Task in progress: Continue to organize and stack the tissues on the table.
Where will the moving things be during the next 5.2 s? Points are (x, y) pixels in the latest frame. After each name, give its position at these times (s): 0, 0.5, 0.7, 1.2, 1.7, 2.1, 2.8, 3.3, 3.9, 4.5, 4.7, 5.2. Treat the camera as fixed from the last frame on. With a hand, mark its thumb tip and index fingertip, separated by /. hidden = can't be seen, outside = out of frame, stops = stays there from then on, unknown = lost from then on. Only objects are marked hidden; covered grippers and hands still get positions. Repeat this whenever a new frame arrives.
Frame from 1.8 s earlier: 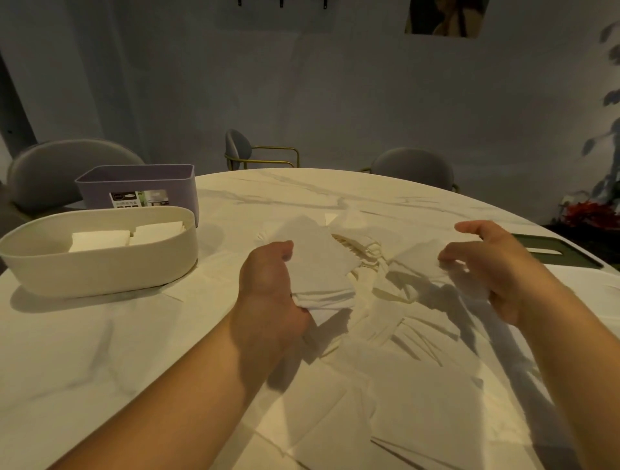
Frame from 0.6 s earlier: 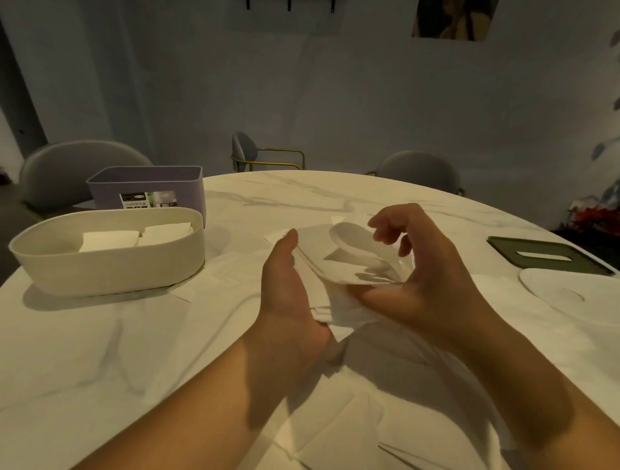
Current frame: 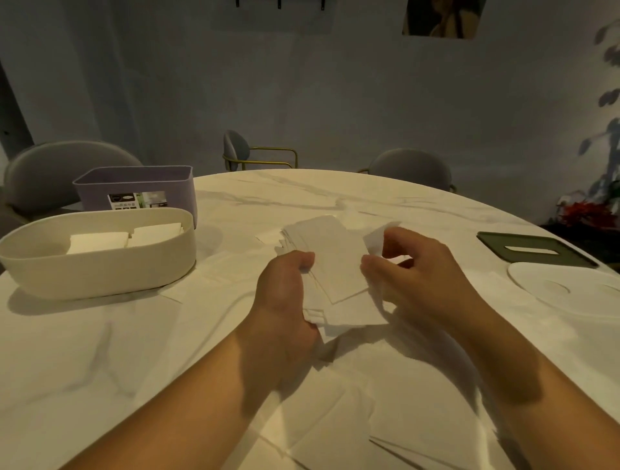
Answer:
stack of white tissues: (334, 276) (340, 279) (339, 280) (343, 285) (336, 274) (298, 255) (349, 312) (337, 306) (340, 297) (351, 293) (337, 304) (319, 264)
white tissue sheet: (380, 240) (427, 243) (425, 237) (405, 240) (377, 307) (369, 311) (350, 261) (331, 263) (347, 253) (387, 197) (335, 262) hidden
left hand: (319, 256)/(331, 247) (320, 259)/(331, 250) (320, 262)/(332, 253) (331, 262)/(342, 254) (330, 267)/(338, 257) (279, 231)/(285, 225) (339, 267)/(350, 273) (314, 263)/(339, 256) (316, 263)/(332, 253) (328, 255)/(338, 258) (319, 236)/(343, 244) (302, 256)/(309, 251)
right hand: (363, 251)/(366, 248) (436, 217)/(429, 214) (439, 199)/(432, 199) (429, 203)/(413, 204) (402, 238)/(396, 234) (380, 288)/(389, 291) (351, 272)/(348, 248) (344, 287)/(346, 268) (385, 229)/(384, 233) (403, 211)/(407, 202) (341, 274)/(334, 271) (401, 290)/(397, 263)

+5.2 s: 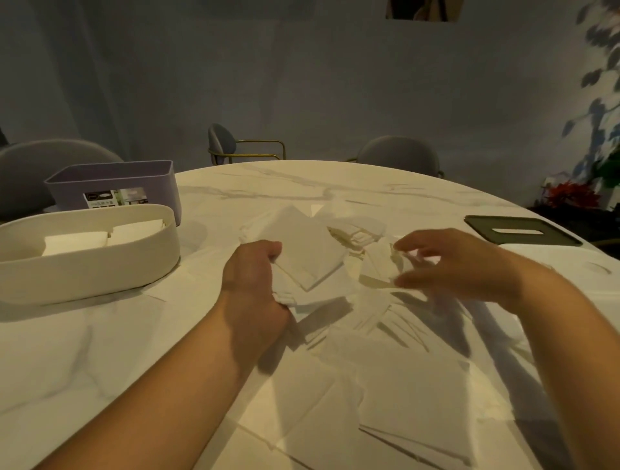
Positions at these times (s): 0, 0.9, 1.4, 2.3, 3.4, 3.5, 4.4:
stack of white tissues: (305, 254) (317, 266) (338, 277) (295, 257) (312, 264) (326, 272) (373, 306)
small folded white tissue: (386, 262) (417, 241) (454, 195) hidden hidden hidden hidden
loose bunch of white tissues: hidden hidden hidden (389, 265) (442, 230) (449, 218) (405, 186)
left hand: (287, 246)/(295, 242) (298, 254)/(301, 245) (321, 261)/(333, 253) (230, 195)/(280, 207) (284, 219)/(293, 232) (301, 222)/(311, 237) (341, 227)/(387, 249)
right hand: (388, 276)/(384, 249) (416, 210)/(414, 224) (455, 192)/(460, 181) (376, 257)/(393, 242) (437, 204)/(439, 205) (450, 194)/(463, 194) (404, 177)/(400, 163)

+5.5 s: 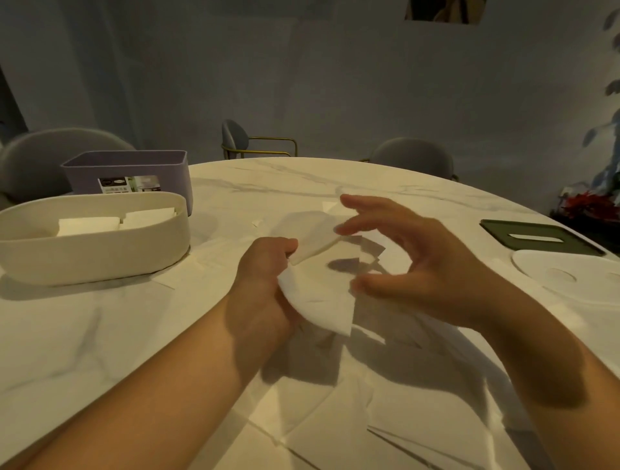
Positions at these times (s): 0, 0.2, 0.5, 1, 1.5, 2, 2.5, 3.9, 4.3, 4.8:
stack of white tissues: (320, 266) (314, 264) (315, 273) (371, 286) (344, 256) (360, 222) (358, 250) (381, 228) (338, 271) (345, 250)
loose bunch of white tissues: (322, 286) (323, 274) (329, 239) (404, 207) hidden hidden hidden hidden hidden hidden
left hand: (305, 245)/(316, 249) (292, 248)/(311, 244) (296, 253)/(311, 239) (347, 244)/(373, 243) (342, 230)/(351, 225) (337, 235)/(319, 197) (351, 249)/(315, 186) (222, 201)/(218, 192) (288, 184)/(294, 192) (294, 178)/(332, 199)
right hand: (344, 278)/(327, 241) (325, 323)/(291, 261) (330, 235)/(321, 225) (403, 199)/(406, 187) (393, 195)/(384, 180) (393, 206)/(401, 183) (365, 247)/(386, 179) (390, 224)/(409, 200) (351, 284)/(341, 239) (363, 241)/(360, 215)

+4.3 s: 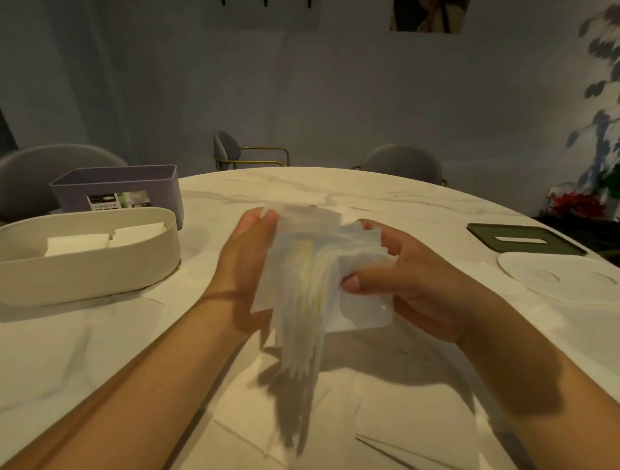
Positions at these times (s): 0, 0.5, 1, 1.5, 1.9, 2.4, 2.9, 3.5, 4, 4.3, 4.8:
stack of white tissues: (325, 281) (331, 260) (341, 254) (339, 267) (340, 268) (344, 264) (365, 289) (365, 287) (341, 257) (343, 263) (342, 264)
left hand: (274, 197)/(280, 204) (277, 193)/(317, 211) (328, 252)/(300, 194) (296, 222)/(305, 218) (282, 229)/(304, 230) (334, 262)/(302, 206) (343, 290)/(352, 250) (345, 291)/(341, 255) (324, 239)/(297, 209) (315, 224)/(314, 217) (318, 222)/(315, 205)
right hand: (335, 294)/(325, 250) (347, 251)/(344, 226) (353, 250)/(371, 199) (365, 221)/(368, 207) (378, 231)/(378, 230) (397, 224)/(394, 224) (424, 215)/(422, 208) (361, 258)/(352, 251) (357, 262)/(360, 219) (352, 256)/(357, 218) (353, 251)/(364, 210)

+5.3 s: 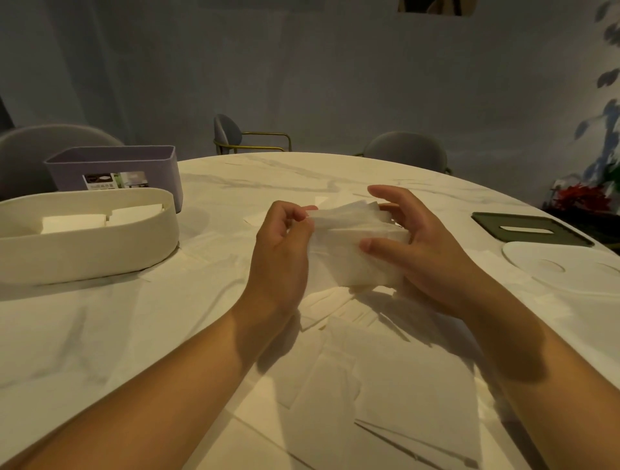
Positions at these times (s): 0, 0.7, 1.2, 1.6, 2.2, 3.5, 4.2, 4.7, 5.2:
left hand: (305, 207)/(312, 204) (309, 213)/(310, 219) (349, 252)/(324, 185) (346, 245)/(317, 181) (341, 248)/(325, 192) (340, 246)/(331, 204) (346, 247)/(332, 222) (341, 242)/(319, 194) (347, 248)/(319, 184)
right hand: (358, 231)/(373, 179) (369, 224)/(375, 214) (363, 213)/(367, 195) (380, 207)/(377, 207) (382, 209)/(383, 203) (393, 210)/(387, 216) (359, 242)/(373, 234) (371, 232)/(386, 215) (371, 250)/(371, 207)

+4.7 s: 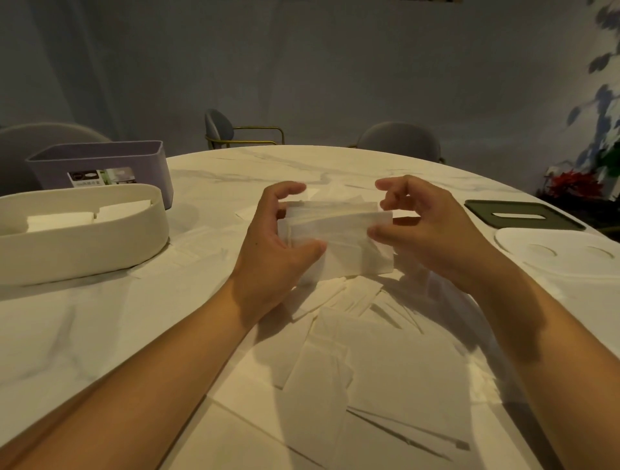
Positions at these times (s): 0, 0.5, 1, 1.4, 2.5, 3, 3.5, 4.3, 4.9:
stack of white tissues: (339, 240) (340, 242) (340, 243) (341, 243) (348, 251) (348, 251) (339, 241) (340, 242) (344, 243)
left hand: (332, 232)/(307, 183) (337, 237)/(308, 173) (287, 195)/(300, 199) (330, 206)/(316, 196) (333, 260)/(329, 226) (335, 257)/(326, 215) (331, 232)/(295, 178) (323, 219)/(310, 191) (334, 235)/(323, 195)
right hand: (362, 221)/(377, 203) (362, 239)/(361, 195) (364, 194)/(354, 196) (374, 206)/(364, 203) (367, 213)/(354, 214) (365, 220)/(357, 225) (347, 231)/(356, 195) (372, 201)/(368, 206) (374, 207)/(372, 212)

